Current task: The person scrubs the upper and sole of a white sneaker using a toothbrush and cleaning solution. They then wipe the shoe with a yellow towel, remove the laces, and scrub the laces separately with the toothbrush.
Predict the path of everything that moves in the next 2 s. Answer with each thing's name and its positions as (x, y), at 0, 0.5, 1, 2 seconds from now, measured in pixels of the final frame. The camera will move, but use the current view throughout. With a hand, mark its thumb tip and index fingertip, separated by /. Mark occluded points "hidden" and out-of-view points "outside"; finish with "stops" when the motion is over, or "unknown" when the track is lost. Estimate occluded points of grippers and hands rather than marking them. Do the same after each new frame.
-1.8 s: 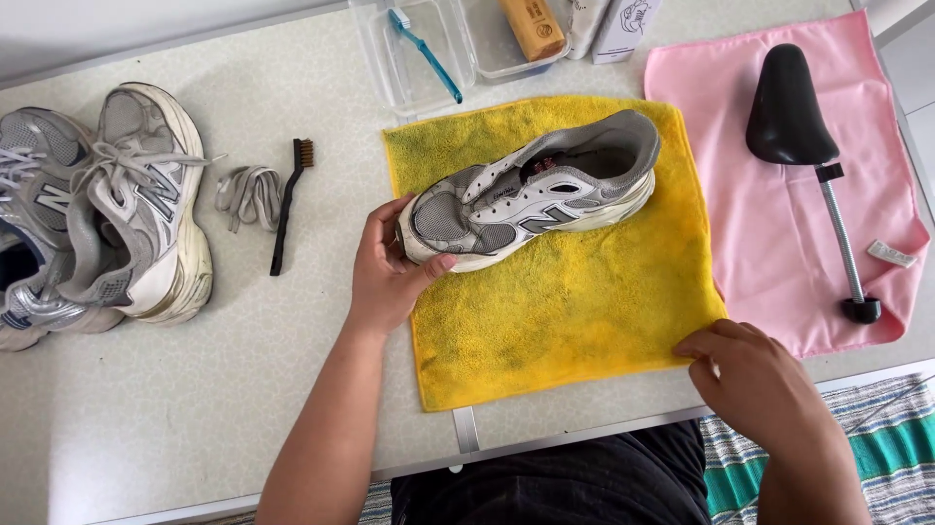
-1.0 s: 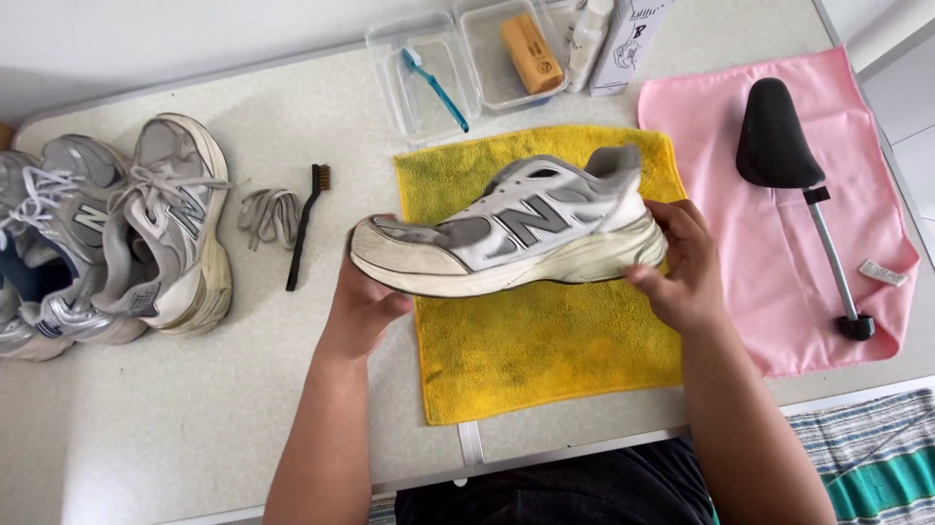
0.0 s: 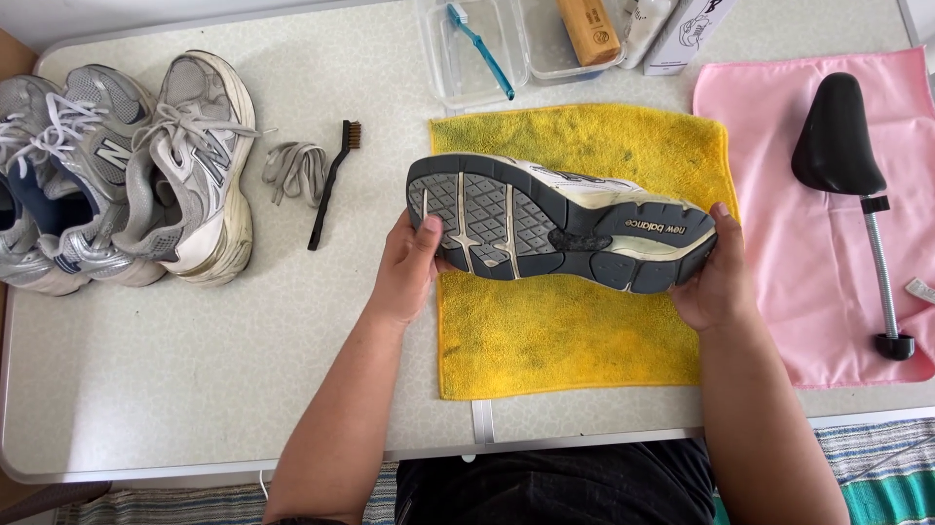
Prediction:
unlaced white and grey sneaker: (558, 222) (557, 216) (593, 277) (687, 238)
left hand: (435, 210)/(455, 206) (453, 237)/(451, 195) (471, 251)/(478, 201) (314, 202)/(298, 192)
right hand: (718, 206)/(664, 211) (764, 222)/(649, 186) (708, 306)/(714, 279) (702, 332)/(731, 308)

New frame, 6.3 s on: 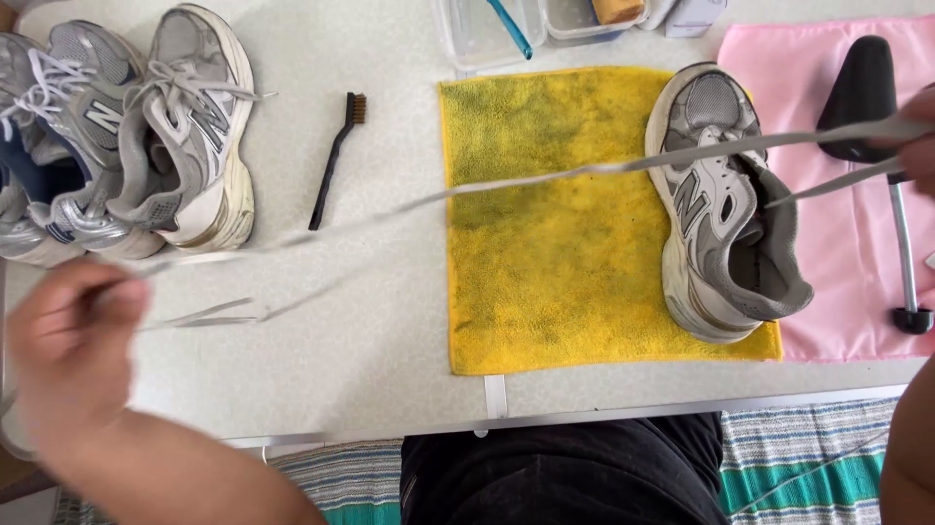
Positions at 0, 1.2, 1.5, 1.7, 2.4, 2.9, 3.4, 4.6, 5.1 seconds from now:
loose grey shoelace: (365, 222) (281, 313) (287, 316) (292, 318) (293, 316) (296, 319) (296, 316) (278, 317) (278, 319)
teal toothbrush: (507, 20) (507, 20) (507, 20) (507, 20) (507, 20) (507, 20) (507, 20) outside (564, 14)
left hand: (148, 287)/(135, 279) (446, 280)/(447, 280) (477, 263)/(479, 253) (453, 278)/(457, 276) (482, 260)/(484, 240) (561, 211)/(556, 206) (582, 252)/(601, 255) (563, 213)/(598, 204) (562, 222)/(594, 200)
right hand: (878, 115)/(840, 143) (561, 285)/(555, 254) (572, 266)/(560, 224) (574, 261)/(572, 224) (575, 263)/(609, 216) (610, 234)/(627, 194) (608, 221)/(595, 219) (547, 5)/outside (588, 9)/(583, 11)

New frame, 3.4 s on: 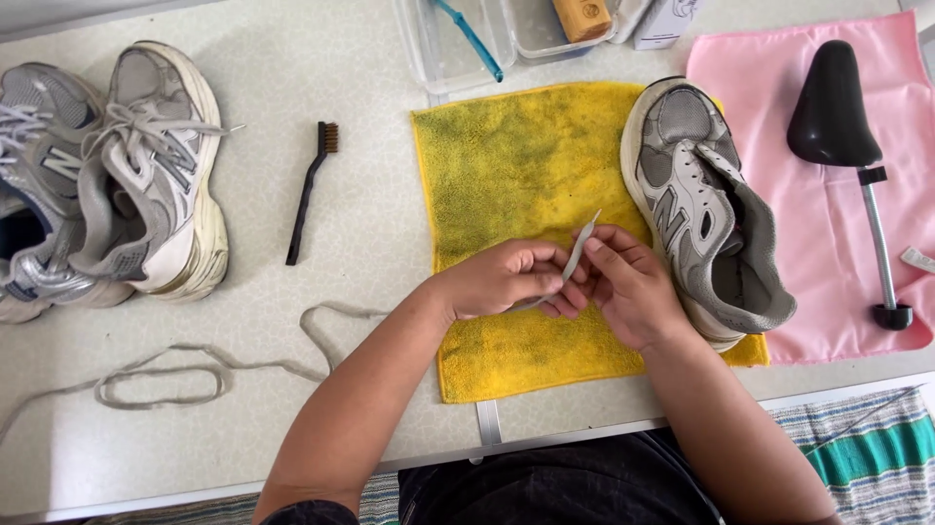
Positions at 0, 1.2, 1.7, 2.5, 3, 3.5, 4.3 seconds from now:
teal toothbrush: (469, 35) (489, 11) (532, 42) (634, 213) (614, 193) (622, 183) (667, 305)
left hand: (566, 280)/(585, 282) (545, 240)/(579, 228) (545, 249)/(575, 224) (547, 272)/(581, 235) (547, 287)/(583, 243) (546, 285)/(582, 241) (548, 281)/(569, 202)
right hand: (590, 244)/(578, 242) (515, 33)/(507, 13) (555, 38)/(551, 38) (657, 197)/(670, 190) (630, 182)/(639, 175) (632, 172)/(642, 164) (709, 324)/(719, 310)

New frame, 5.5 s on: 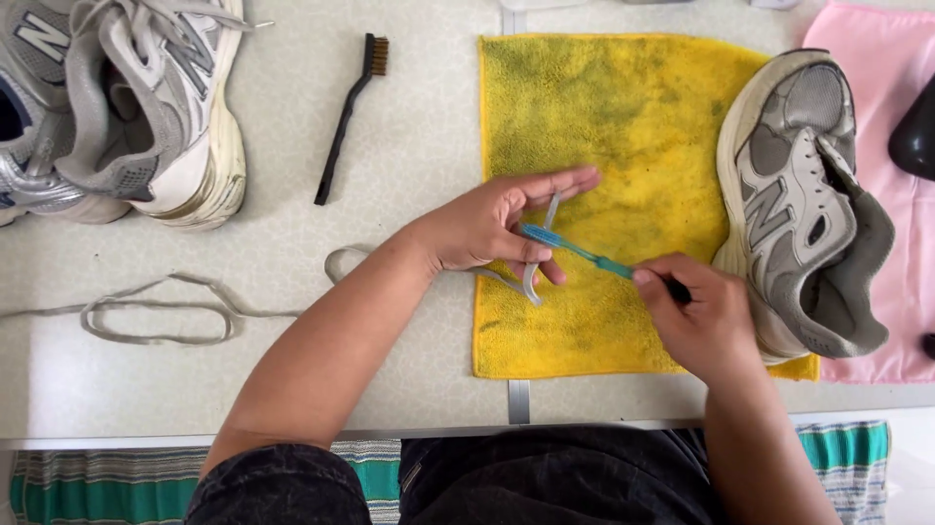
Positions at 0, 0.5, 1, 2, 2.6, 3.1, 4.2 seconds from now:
teal toothbrush: (605, 264) (626, 262) (635, 259) (654, 266) (633, 273) (649, 252) (642, 267)
right hand: (651, 264)/(647, 269) (670, 277)/(671, 276) (666, 287)/(666, 283) (692, 288)/(693, 286) (675, 287)/(676, 285) (679, 279)/(680, 279) (676, 288)/(677, 282)

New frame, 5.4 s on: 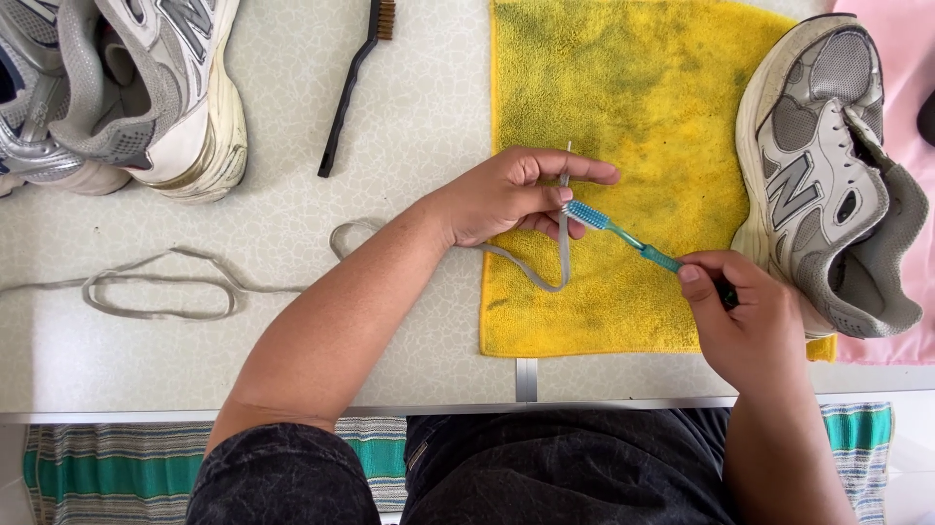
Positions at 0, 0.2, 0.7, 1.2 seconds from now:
teal toothbrush: (650, 254) (655, 251) (652, 249) (634, 267)
left hand: (573, 199)/(612, 175) (578, 201)/(612, 161) (567, 192)/(607, 163) (567, 169)/(600, 134)

